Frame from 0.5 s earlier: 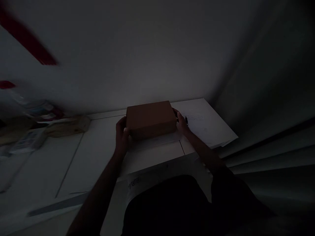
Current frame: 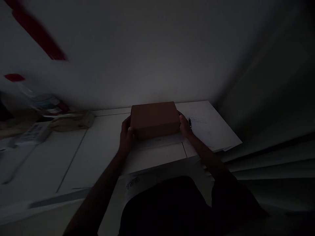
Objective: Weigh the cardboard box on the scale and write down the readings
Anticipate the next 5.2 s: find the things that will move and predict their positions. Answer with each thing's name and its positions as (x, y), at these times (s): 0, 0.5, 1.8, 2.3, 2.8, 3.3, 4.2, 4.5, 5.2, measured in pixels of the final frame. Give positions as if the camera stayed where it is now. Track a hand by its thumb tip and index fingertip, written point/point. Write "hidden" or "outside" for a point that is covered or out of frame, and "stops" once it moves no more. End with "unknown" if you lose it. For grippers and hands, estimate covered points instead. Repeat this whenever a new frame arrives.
brown cardboard box: (155, 120) (155, 120) (77, 139) (64, 157) (68, 157) (68, 156) (125, 135) stops
black pen: (190, 123) (190, 123) (190, 123) (190, 123) (190, 123) (190, 123) (190, 123) (191, 131) (203, 115)
left hand: (131, 127)/(131, 116) (131, 125)/(132, 115) (41, 152)/(38, 138) (32, 172)/(29, 158) (36, 170)/(34, 157) (35, 173)/outside (194, 152)/(195, 149) (199, 151)/(199, 149) (197, 152)/(198, 151)

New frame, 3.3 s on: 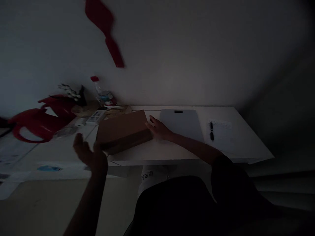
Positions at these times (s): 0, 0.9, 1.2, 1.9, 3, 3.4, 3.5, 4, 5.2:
brown cardboard box: (124, 132) (163, 123) stops
black pen: (212, 131) (212, 131) (211, 134) (228, 120) (225, 122) (225, 121) (226, 121) (226, 120) (216, 128)
left hand: (101, 141)/(82, 134) (215, 153)/(216, 151) (220, 155)/(220, 153) (217, 156)/(218, 155) (217, 156)/(217, 155) (217, 156)/(217, 155) (217, 156)/(218, 155) (217, 156)/(218, 155) (219, 157)/(219, 155)
right hand: (146, 123)/(148, 117) (213, 127)/(217, 127) (210, 129)/(210, 126) (222, 113)/(217, 118) (215, 120)/(217, 125) (216, 120)/(217, 124) (215, 120)/(217, 125) (216, 120)/(217, 124) (220, 123)/(213, 117)

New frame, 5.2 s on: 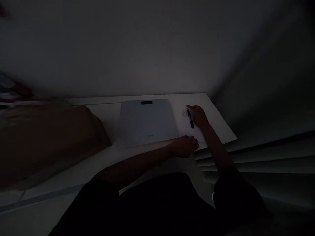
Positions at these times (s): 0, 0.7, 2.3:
brown cardboard box: (52, 144) (52, 144) (42, 136)
left hand: (194, 150)/(194, 147) (132, 162)/(136, 154) unknown
right hand: (194, 112)/(187, 106) (181, 108)/(178, 107) (89, 124)/(89, 107)

